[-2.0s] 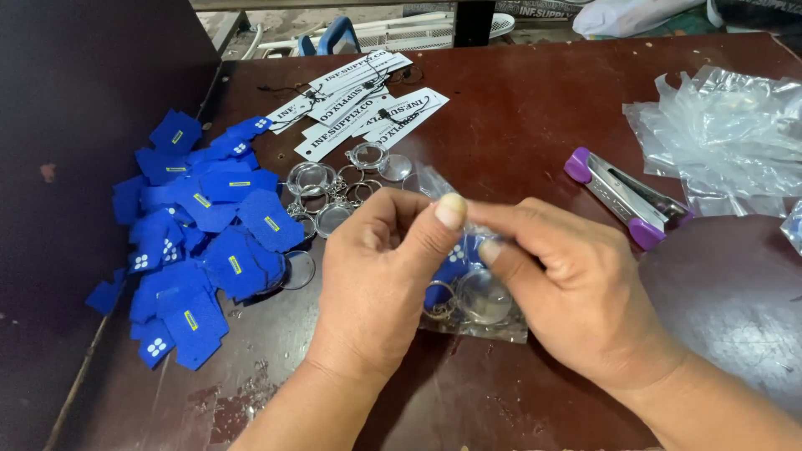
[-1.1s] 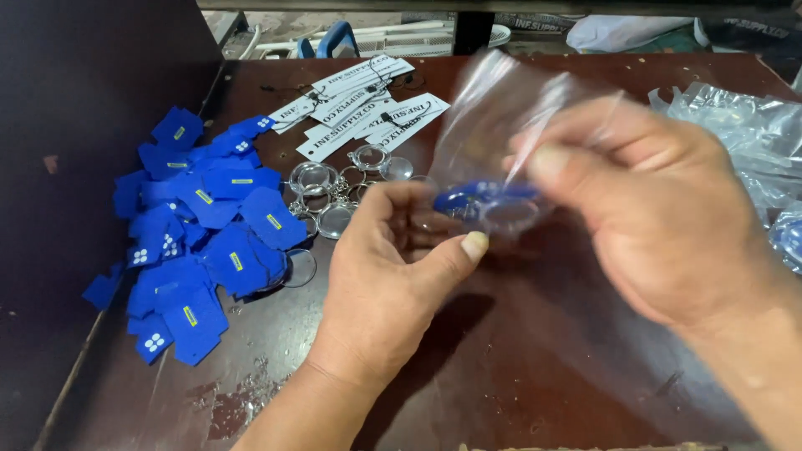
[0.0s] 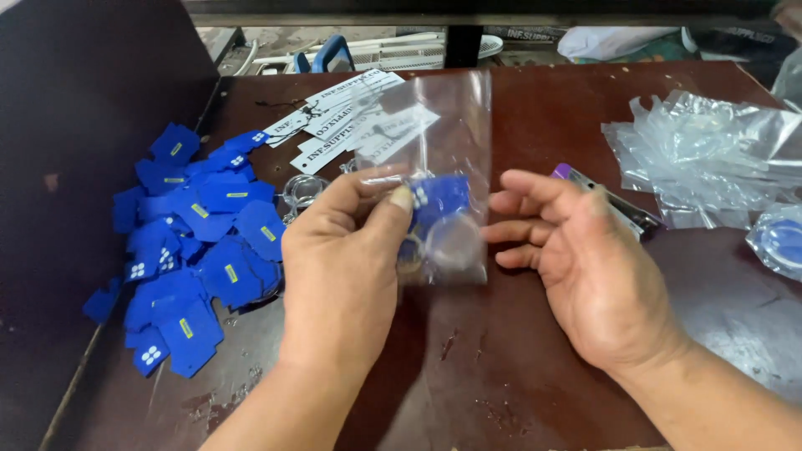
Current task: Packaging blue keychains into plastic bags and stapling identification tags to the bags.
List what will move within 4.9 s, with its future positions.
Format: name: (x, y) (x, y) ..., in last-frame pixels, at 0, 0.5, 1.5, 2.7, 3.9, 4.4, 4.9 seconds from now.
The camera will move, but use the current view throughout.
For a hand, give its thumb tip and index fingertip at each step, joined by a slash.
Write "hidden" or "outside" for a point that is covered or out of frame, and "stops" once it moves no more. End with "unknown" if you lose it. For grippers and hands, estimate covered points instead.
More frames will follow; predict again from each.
clear plastic bag with blue keychain: (436, 188) (429, 181) (460, 213) (434, 209) (468, 218) (483, 238) (476, 252)
left hand: (404, 192)/(413, 184) (399, 186)/(404, 195) (453, 207)/(453, 236) (413, 189)/(423, 216) (455, 197)/(466, 221) (461, 226)/(451, 248) (436, 211)/(438, 222)
right hand: (595, 199)/(504, 181) (607, 199)/(507, 182) (535, 214)/(517, 191) (578, 201)/(524, 186) (551, 225)/(493, 202) (511, 235)/(497, 232) (505, 243)/(484, 240)

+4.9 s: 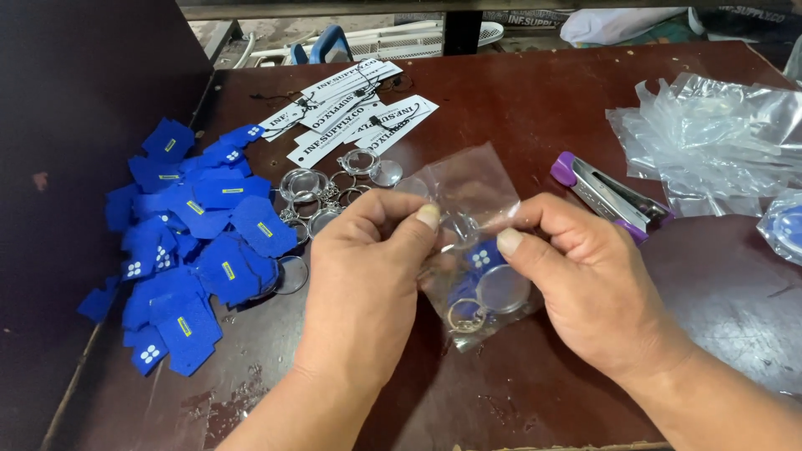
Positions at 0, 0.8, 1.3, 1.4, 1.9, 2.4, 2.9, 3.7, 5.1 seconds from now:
clear plastic bag with blue keychain: (474, 248) (474, 259) (457, 276) (462, 274) (453, 269) (446, 269) (455, 260) (483, 283) (490, 274)
left hand: (432, 207)/(434, 218) (417, 207)/(425, 220) (406, 201)/(413, 222) (410, 203)/(411, 226) (403, 209)/(415, 224) (401, 206)/(413, 220) (378, 172)/(414, 199) (469, 236)/(468, 243) (461, 254)/(466, 258)
right hand: (504, 239)/(482, 235) (500, 245)/(484, 209) (479, 258)/(450, 236) (483, 254)/(455, 230) (483, 254)/(454, 233) (471, 272)/(440, 225) (486, 257)/(459, 223) (490, 214)/(476, 201) (504, 201)/(480, 196)

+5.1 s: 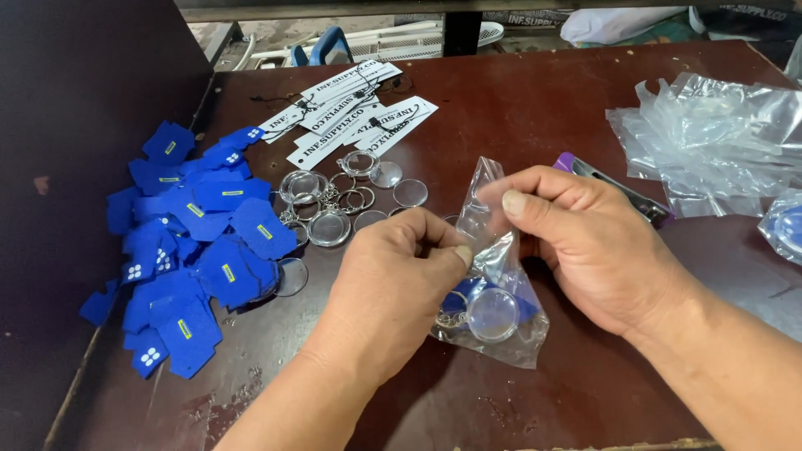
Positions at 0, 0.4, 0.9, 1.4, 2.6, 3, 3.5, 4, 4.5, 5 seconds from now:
clear plastic bag with blue keychain: (491, 276) (495, 276) (469, 256) (483, 249) (490, 267) (481, 269) (472, 274) (477, 234) (470, 242) (488, 287)
left hand: (463, 256)/(468, 259) (472, 242)/(464, 265) (453, 209)/(441, 244) (460, 227)/(451, 241) (413, 213)/(436, 188) (403, 219)/(432, 193) (397, 214)/(421, 190) (416, 168)/(429, 177) (450, 204)/(440, 223) (483, 241)/(467, 260)
right hand: (505, 202)/(481, 198) (502, 200)/(483, 196) (492, 235)/(476, 185) (507, 210)/(487, 208) (517, 231)/(490, 207) (511, 241)/(479, 225) (504, 265)/(467, 250) (515, 238)/(486, 211) (524, 243)/(489, 205) (466, 211)/(478, 221)

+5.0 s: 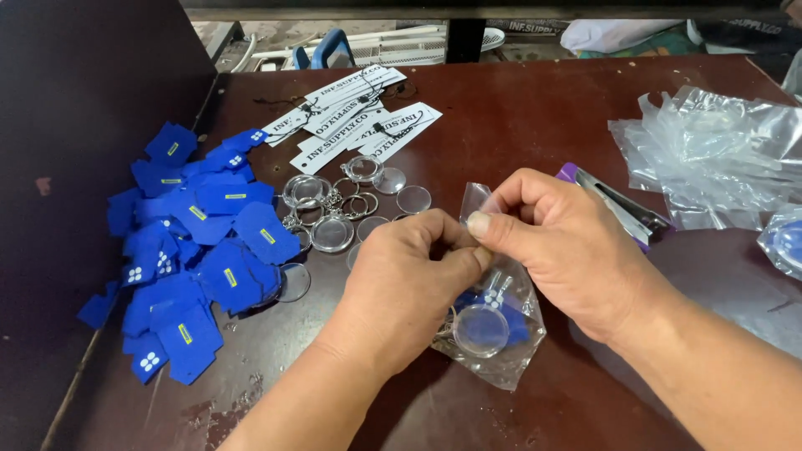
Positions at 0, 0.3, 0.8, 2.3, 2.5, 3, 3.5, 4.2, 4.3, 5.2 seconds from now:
clear plastic bag with blue keychain: (491, 298) (494, 290) (489, 280) (477, 287) (472, 283) (488, 244) (482, 258) (492, 286) (492, 284) (488, 267)
left hand: (487, 252)/(472, 272) (480, 249)/(472, 269) (482, 233)/(470, 261) (413, 219)/(437, 190) (406, 217)/(427, 186) (439, 184)/(430, 191) (453, 219)/(450, 246) (475, 241)/(457, 272) (473, 240)/(455, 271) (464, 232)/(468, 247)
right hand: (470, 222)/(482, 232) (489, 203)/(487, 226) (524, 179)/(498, 180) (501, 257)/(471, 234) (499, 277)/(463, 259) (527, 243)/(499, 215) (547, 218)/(518, 184) (489, 201)/(481, 212) (493, 193)/(480, 200) (491, 222)/(482, 223)

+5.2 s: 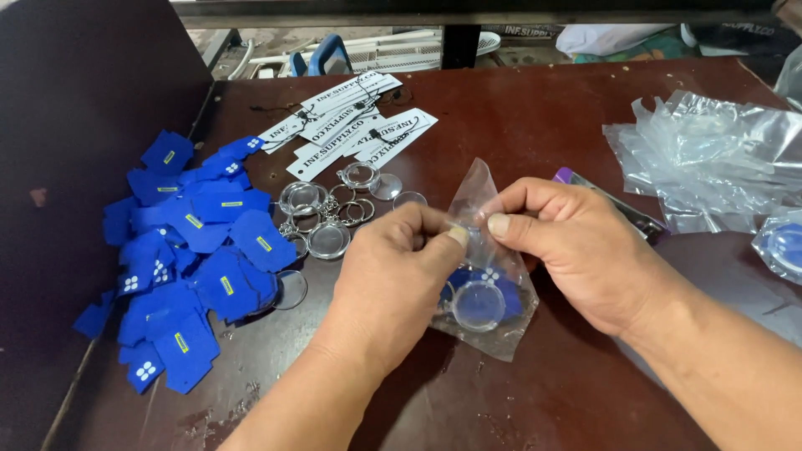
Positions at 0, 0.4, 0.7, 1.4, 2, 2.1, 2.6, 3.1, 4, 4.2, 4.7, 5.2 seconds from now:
clear plastic bag with blue keychain: (484, 269) (484, 282) (487, 286) (485, 276) (485, 299) (486, 297) (480, 278) (474, 273) (490, 298) (489, 298) (490, 316) (481, 301)
left hand: (460, 235)/(463, 250) (466, 234)/(453, 263) (463, 246)/(451, 268) (449, 220)/(453, 240) (435, 212)/(437, 230) (440, 210)/(443, 228) (443, 224)/(440, 236) (436, 222)/(433, 226) (460, 268)/(469, 264) (460, 259)/(474, 259) (459, 272)/(475, 275) (457, 262)/(469, 267)
right hand: (487, 224)/(478, 225) (480, 220)/(479, 225) (476, 199)/(476, 223) (479, 238)/(482, 253) (481, 257)/(471, 266) (480, 252)/(470, 263) (483, 242)/(468, 244) (485, 240)/(477, 249) (474, 221)/(465, 216) (477, 218)/(474, 224) (477, 212)/(479, 218) (488, 215)/(486, 214)

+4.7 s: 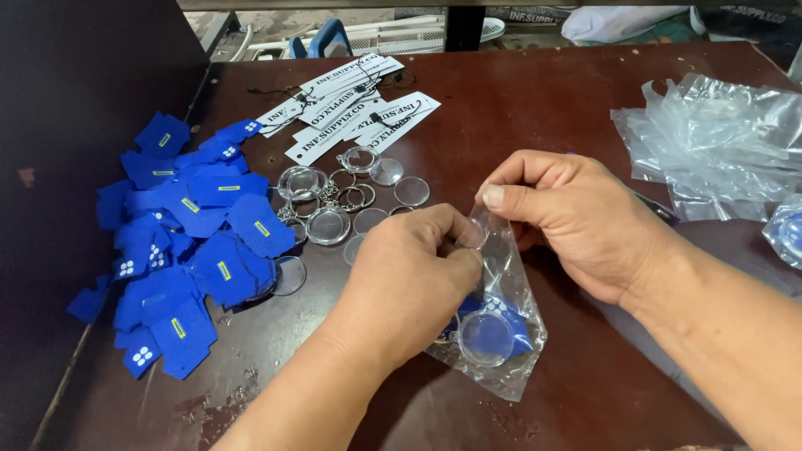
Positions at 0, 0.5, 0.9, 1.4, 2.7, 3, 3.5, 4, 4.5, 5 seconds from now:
clear plastic bag with blue keychain: (494, 303) (485, 288) (466, 246) (467, 245) (477, 258) (477, 257) (479, 257) (481, 257) (490, 279) (491, 276)
left hand: (462, 258)/(479, 262) (460, 248)/(473, 254) (440, 227)/(445, 226) (440, 228)/(450, 230) (445, 239)/(457, 234) (445, 238)/(458, 235) (445, 236)/(458, 235) (445, 239)/(457, 235) (453, 253)/(465, 246) (455, 252)/(468, 242)
right hand: (481, 198)/(483, 203) (492, 201)/(491, 199) (522, 192)/(485, 196) (540, 186)/(488, 193) (557, 190)/(492, 187) (557, 190)/(497, 173) (546, 197)/(493, 177) (555, 192)/(503, 172) (558, 184)/(505, 163) (526, 197)/(516, 160)

